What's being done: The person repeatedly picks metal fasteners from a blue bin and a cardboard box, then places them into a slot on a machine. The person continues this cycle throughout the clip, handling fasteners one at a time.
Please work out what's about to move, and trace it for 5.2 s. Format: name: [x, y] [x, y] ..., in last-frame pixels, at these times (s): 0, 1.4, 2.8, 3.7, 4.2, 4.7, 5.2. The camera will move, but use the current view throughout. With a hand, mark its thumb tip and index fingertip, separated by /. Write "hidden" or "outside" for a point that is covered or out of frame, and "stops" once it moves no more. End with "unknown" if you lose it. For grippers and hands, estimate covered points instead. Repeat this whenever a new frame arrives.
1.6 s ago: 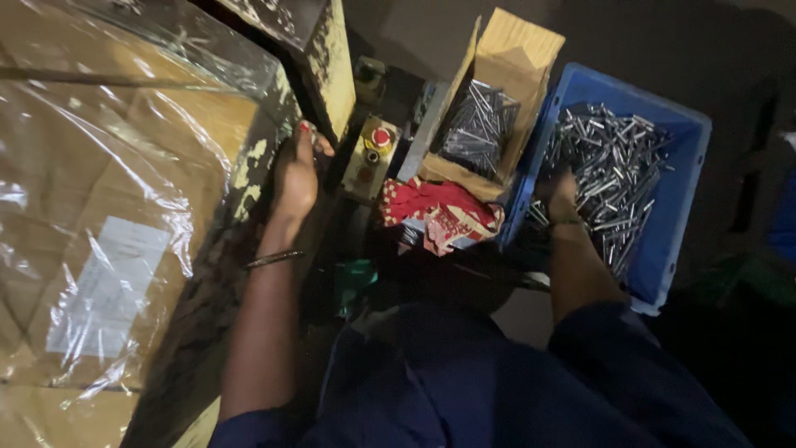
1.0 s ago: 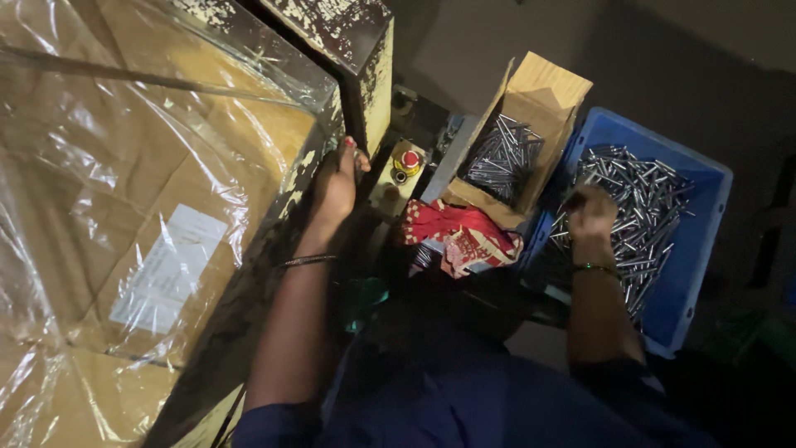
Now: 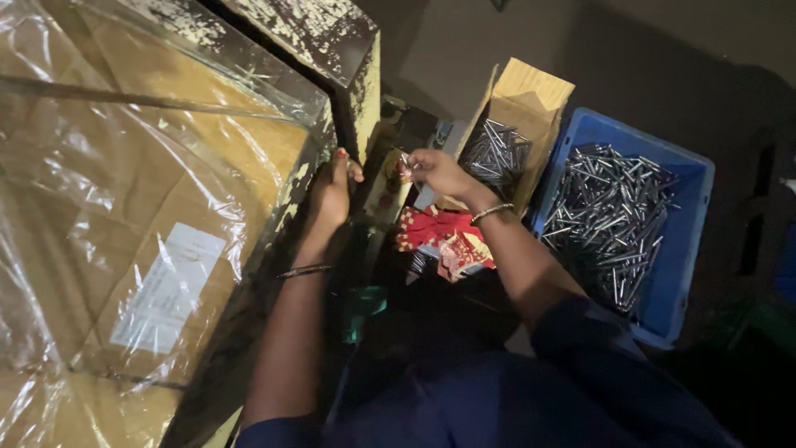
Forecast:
steel pin: [405, 164] [394, 168] [426, 166] [419, 172] [420, 169] [428, 173] [435, 171]
left hand: [340, 152]/[356, 175] [339, 154]/[356, 179] [336, 160]/[352, 178] [329, 159]/[346, 182] [324, 160]/[341, 184] [329, 162]/[345, 171] [337, 166]/[349, 185]
right hand: [408, 177]/[411, 174] [394, 163]/[387, 165] [426, 171]/[418, 170] [421, 180]/[416, 175] [421, 175]/[411, 157] [431, 164]/[424, 172] [428, 175]/[427, 178]

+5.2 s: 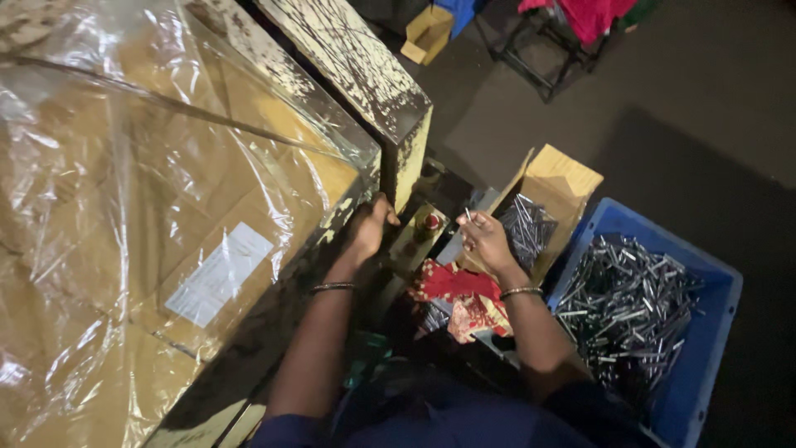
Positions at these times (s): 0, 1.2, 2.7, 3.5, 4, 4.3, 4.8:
steel pin: [469, 219] [472, 198] [299, 91] hidden hidden hidden hidden
left hand: [381, 200]/[389, 218] [382, 240]/[382, 247] [382, 275]/[378, 273] [392, 255]/[387, 252] [364, 316]/[363, 332] [334, 343]/[314, 343] [293, 346]/[284, 357]
right hand: [462, 221]/[461, 224] [467, 199]/[465, 202] [308, 65]/[300, 79] [287, 62]/[281, 72] [293, 61]/[287, 57] [287, 63]/[269, 54] [272, 73]/[246, 75]

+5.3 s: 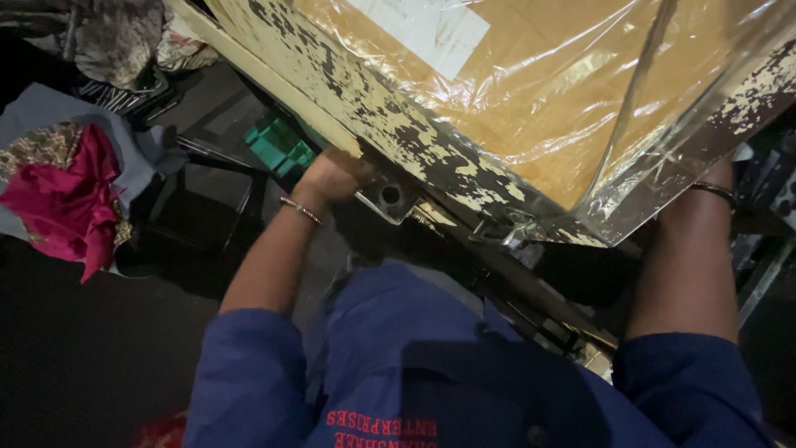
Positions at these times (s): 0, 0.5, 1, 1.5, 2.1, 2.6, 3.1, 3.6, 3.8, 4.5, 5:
left hand: [362, 173]/[365, 173] [372, 170]/[366, 174] [367, 171]/[369, 172] [367, 169]/[364, 169] [417, 186]/[398, 186] [549, 298]/[537, 283] [534, 283]/[518, 272] [515, 282]/[504, 270] [525, 285]/[509, 274] [553, 290]/[546, 282] [577, 288]/[547, 272]
right hand: [737, 59]/[712, 31] [748, 60]/[713, 34] [752, 63]/[711, 38] [786, 67]/[738, 37] [791, 72]/[773, 60] [754, 87]/[749, 77] [747, 87]/[740, 88] [545, 259]/[553, 250] [542, 311]/[561, 311] [459, 317]/[470, 321] [447, 309]/[457, 300]

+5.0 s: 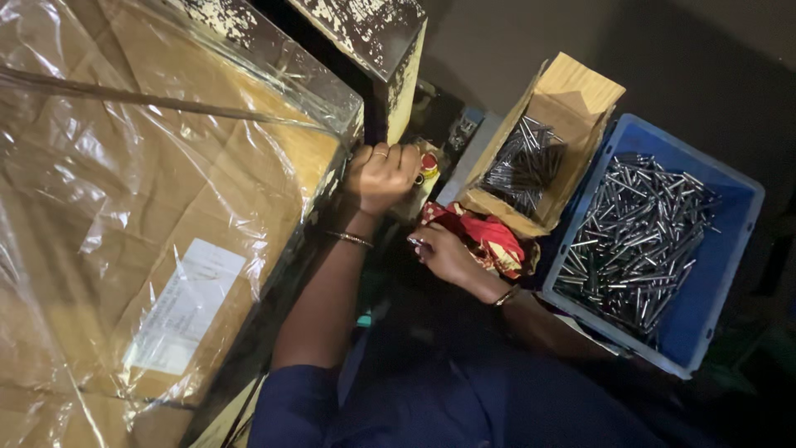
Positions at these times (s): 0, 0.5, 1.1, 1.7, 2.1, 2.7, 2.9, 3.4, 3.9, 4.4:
steel pin: [417, 243] [424, 240] [430, 228] [454, 207] [469, 209] [520, 238] [533, 232] hidden hidden hidden
left hand: [413, 146]/[401, 169] [416, 146]/[404, 158] [417, 148]/[404, 157] [415, 148]/[403, 162] [416, 150]/[404, 161] [409, 164]/[404, 150] [408, 161]/[404, 149] [408, 143]/[399, 158] [404, 145]/[396, 158] [403, 146]/[400, 152]
right hand: [421, 247]/[413, 239] [425, 240]/[418, 229] [433, 233]/[422, 219] [452, 212]/[447, 201] [473, 208]/[461, 193] [536, 220]/[509, 200] [546, 219]/[531, 198] [631, 166]/[628, 163] [664, 211]/[655, 200] [615, 273]/[609, 263]

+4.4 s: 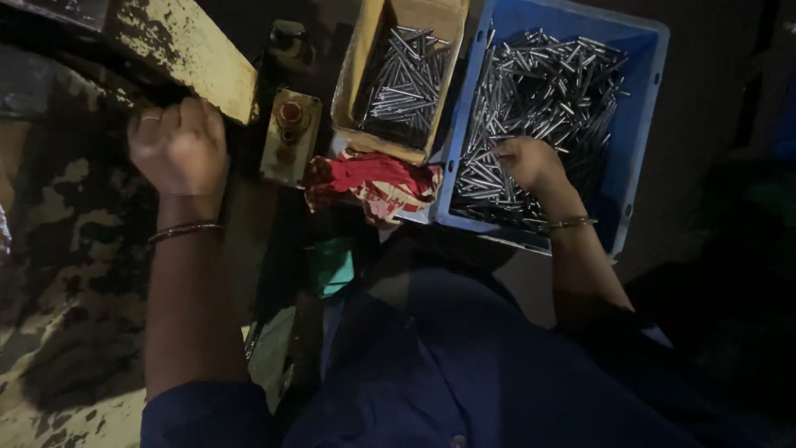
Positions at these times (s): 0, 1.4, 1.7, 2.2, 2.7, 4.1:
left hand: [190, 113]/[194, 121] [175, 110]/[182, 126] [176, 112]/[181, 128] [192, 105]/[188, 121] [231, 120]/[229, 115] [213, 167]/[175, 150]
right hand: [503, 160]/[496, 151] [477, 147]/[486, 141] [474, 158]/[481, 155] [463, 153]/[466, 155] [462, 154]/[466, 140] [296, 123]/[292, 119]

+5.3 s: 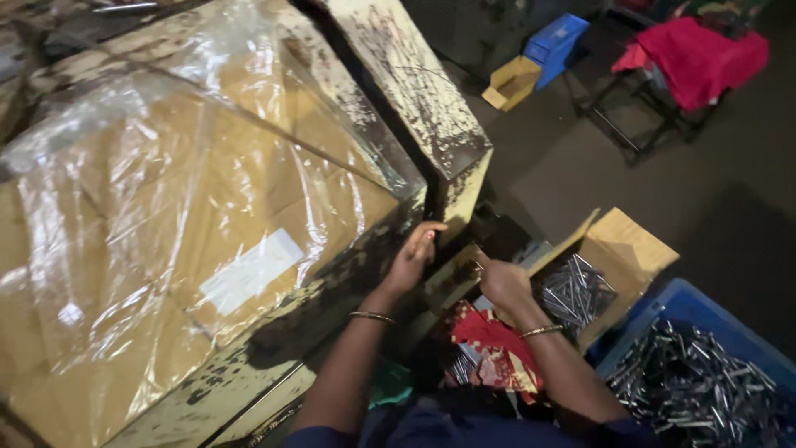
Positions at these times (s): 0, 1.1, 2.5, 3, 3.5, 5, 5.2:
steel pin: [479, 253] [487, 255] [378, 140] [370, 137] [366, 129] hidden hidden
machine control knob: hidden outside hidden hidden hidden [329, 350] [322, 357]
left hand: [429, 233]/[443, 230] [452, 229]/[463, 225] [427, 273]/[440, 291] [419, 285]/[430, 294] [421, 277]/[431, 282] [336, 340]/[320, 357] [328, 352]/[318, 359]
right hand: [488, 276]/[474, 250] [487, 258]/[483, 250] [366, 110]/[362, 113] [377, 111]/[368, 121] [361, 105]/[358, 115] [334, 101]/[325, 101] [336, 102]/[330, 99]

